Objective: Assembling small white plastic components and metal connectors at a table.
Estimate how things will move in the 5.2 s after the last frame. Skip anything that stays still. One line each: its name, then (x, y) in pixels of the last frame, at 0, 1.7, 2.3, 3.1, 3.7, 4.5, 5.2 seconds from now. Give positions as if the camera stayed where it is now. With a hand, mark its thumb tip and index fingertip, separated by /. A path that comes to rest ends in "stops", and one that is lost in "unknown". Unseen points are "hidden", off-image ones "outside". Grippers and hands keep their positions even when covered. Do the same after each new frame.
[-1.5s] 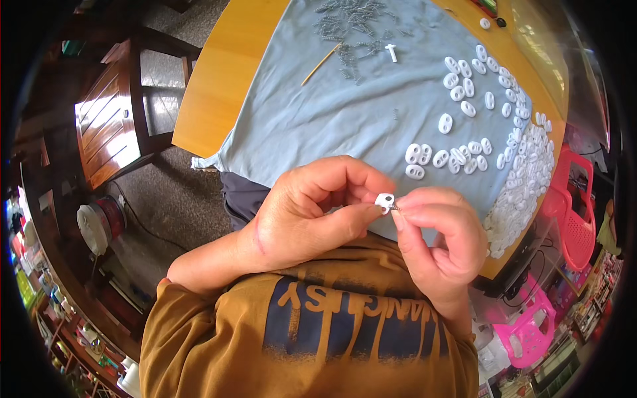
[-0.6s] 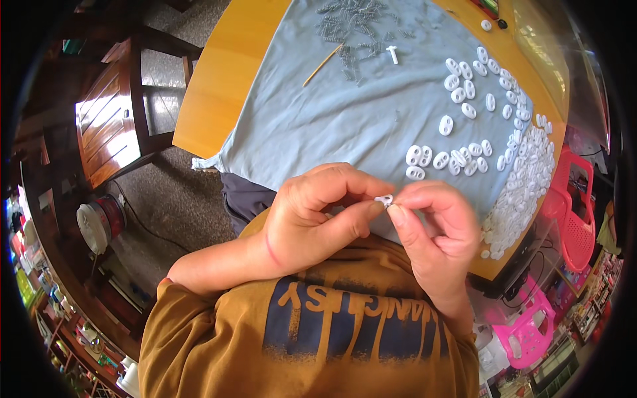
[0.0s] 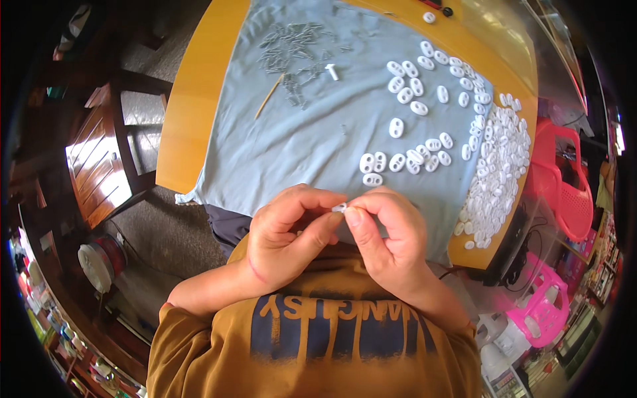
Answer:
white plastic cord-lock insert: (339, 208) (377, 198) (377, 197) (380, 198) (385, 205) (390, 213) (391, 216)
white oval cord-lock housing: hidden (417, 189) (407, 195) (398, 198) (396, 196) (400, 204) (396, 205)
left hand: (335, 219)/(339, 202) (366, 214)/(382, 180) (371, 212)/(379, 180) (375, 216)/(384, 184) (372, 220)/(384, 172) (372, 226)/(388, 189) (377, 228)/(388, 186)
right hand: (351, 210)/(355, 207) (424, 198)/(417, 166) (407, 210)/(411, 177) (399, 208)/(402, 182) (390, 213)/(396, 173) (390, 223)/(396, 172) (394, 224)/(395, 172)

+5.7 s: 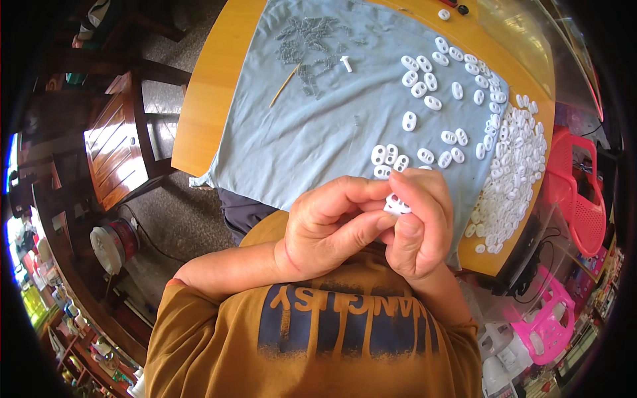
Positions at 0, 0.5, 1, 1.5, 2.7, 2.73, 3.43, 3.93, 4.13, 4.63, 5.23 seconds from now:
white oval cord-lock housing: (399, 203) (390, 207) (394, 196) (469, 19) hidden hidden hidden hidden hidden hidden hidden
left hand: (382, 222)/(392, 188) (382, 219)/(386, 197) (378, 208)/(389, 183) (465, 14)/(457, 12) (361, 149)/(389, 131) (362, 155)/(390, 138) (390, 135)/(413, 118) (423, 124)/(440, 108) (462, 120)/(486, 104) (443, 136)/(466, 122) (442, 13)/(436, 0)
right hand: (404, 213)/(396, 171) (400, 211)/(394, 179) (397, 208)/(403, 163) (357, 193)/(360, 179) (333, 250)/(334, 241) (333, 251)/(334, 241) (329, 244)/(337, 233) (330, 240)/(340, 234) (328, 242)/(337, 235) (334, 235)/(343, 231) (338, 229)/(347, 229)

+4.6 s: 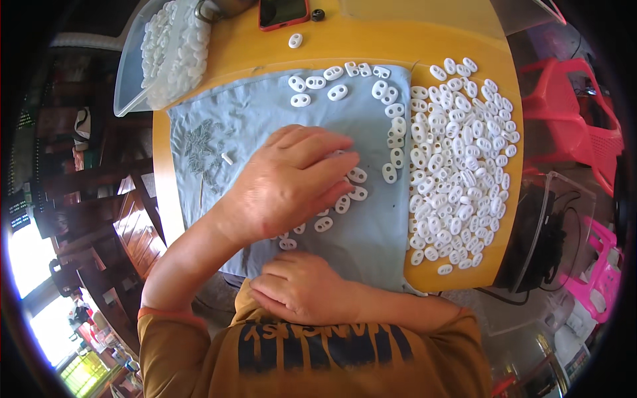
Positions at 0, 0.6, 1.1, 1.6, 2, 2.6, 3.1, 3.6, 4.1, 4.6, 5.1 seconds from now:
light blue cloth: (294, 171) (294, 171) (294, 171) (294, 171) (294, 171) (294, 171) (296, 177) (293, 178) (293, 178) (293, 182) (295, 196)
white plastic cord-lock insert: (381, 72) (381, 72) (381, 72) (381, 72) (381, 72) (381, 72) (381, 72) (375, 73) (370, 62) hidden hidden
left hand: (335, 177)/(349, 151) (295, 37)/(289, 25) (378, 144)/(394, 110) (357, 172)/(374, 143) (364, 178)/(374, 156) (357, 121)/(372, 75) (325, 106)/(328, 90) (362, 68)/(369, 56) (364, 63)/(365, 55) (337, 79)/(342, 63) (329, 110)/(338, 97)
right hand: (258, 293)/(265, 289) (259, 289)/(267, 287) (266, 275)/(266, 267) (267, 277)/(266, 269) (267, 277)/(267, 270) (269, 273)/(268, 269) stops

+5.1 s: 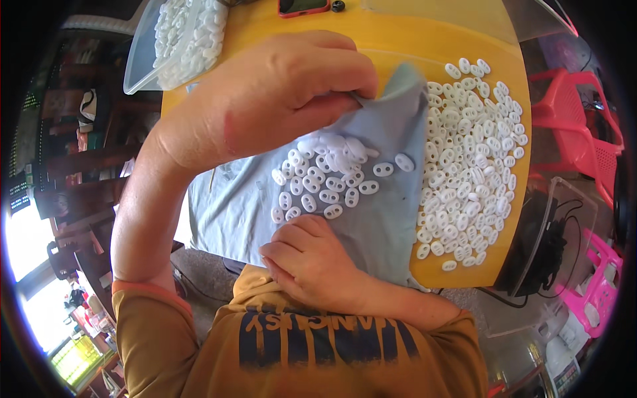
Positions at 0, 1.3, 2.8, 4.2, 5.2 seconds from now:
light blue cloth: (307, 181) (301, 167) (294, 161) stops
left hand: (349, 97)/(359, 85) (250, 72)/(253, 62) (305, 188)/(319, 175) (239, 235)/(241, 221) (238, 229)/(231, 223)
right hand: (276, 261)/(270, 254) (275, 257)/(269, 251) (272, 265)/(266, 259) (273, 237)/(264, 226) (264, 113)/(266, 106)

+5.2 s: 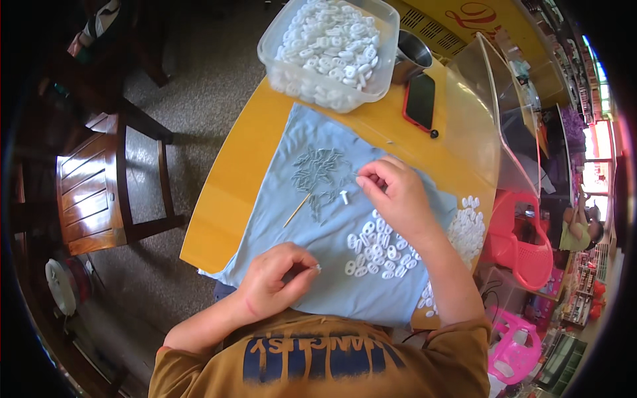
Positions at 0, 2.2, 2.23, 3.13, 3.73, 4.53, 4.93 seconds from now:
small metal spring: hidden hidden hidden (416, 139) (397, 278) (380, 285) (372, 279)
small metal spring: hidden hidden hidden (416, 139) (399, 278) (382, 286) (373, 280)
left hand: (314, 272)/(313, 265) (309, 270)/(309, 262) (309, 270)/(309, 263) (309, 268)/(309, 261) (359, 270)/(377, 260) (361, 288)/(374, 286) (360, 281)/(360, 282)
right hand: (366, 181)/(370, 176) (400, 143)/(404, 138) (400, 143)/(404, 138) (418, 142)/(419, 144) (408, 276)/(407, 255) (392, 287)/(384, 258) (377, 287)/(388, 252)

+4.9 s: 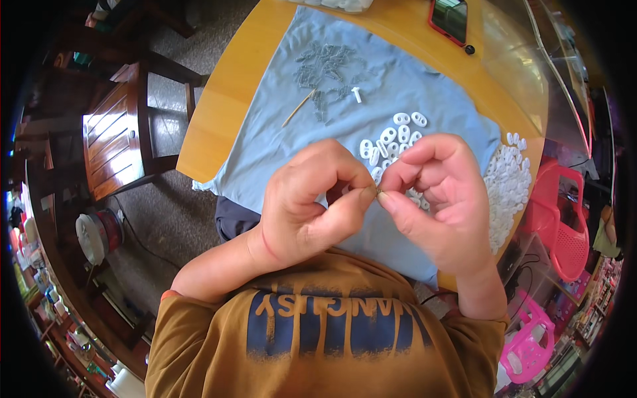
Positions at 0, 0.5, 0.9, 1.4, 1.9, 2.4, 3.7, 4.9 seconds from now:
small metal spring: (377, 192) (370, 186) (372, 188) (377, 189) (389, 191) hidden hidden (334, 191)
small metal spring: (378, 193) (372, 190) (378, 189) (384, 189) (397, 190) (485, 89) hidden hidden
left hand: (363, 195)/(361, 194) (357, 186)/(356, 189) (360, 189)/(362, 186) (362, 190)/(362, 195) (375, 192)/(376, 203) (325, 173)/(324, 174) (326, 188)/(328, 184) (325, 186)/(329, 182)
right hand: (383, 204)/(400, 155) (378, 194)/(396, 173) (386, 190)/(412, 152) (392, 193)/(412, 174) (401, 206)/(415, 213) (490, 96)/(498, 88) (492, 103)/(493, 91) (495, 92)/(496, 80)

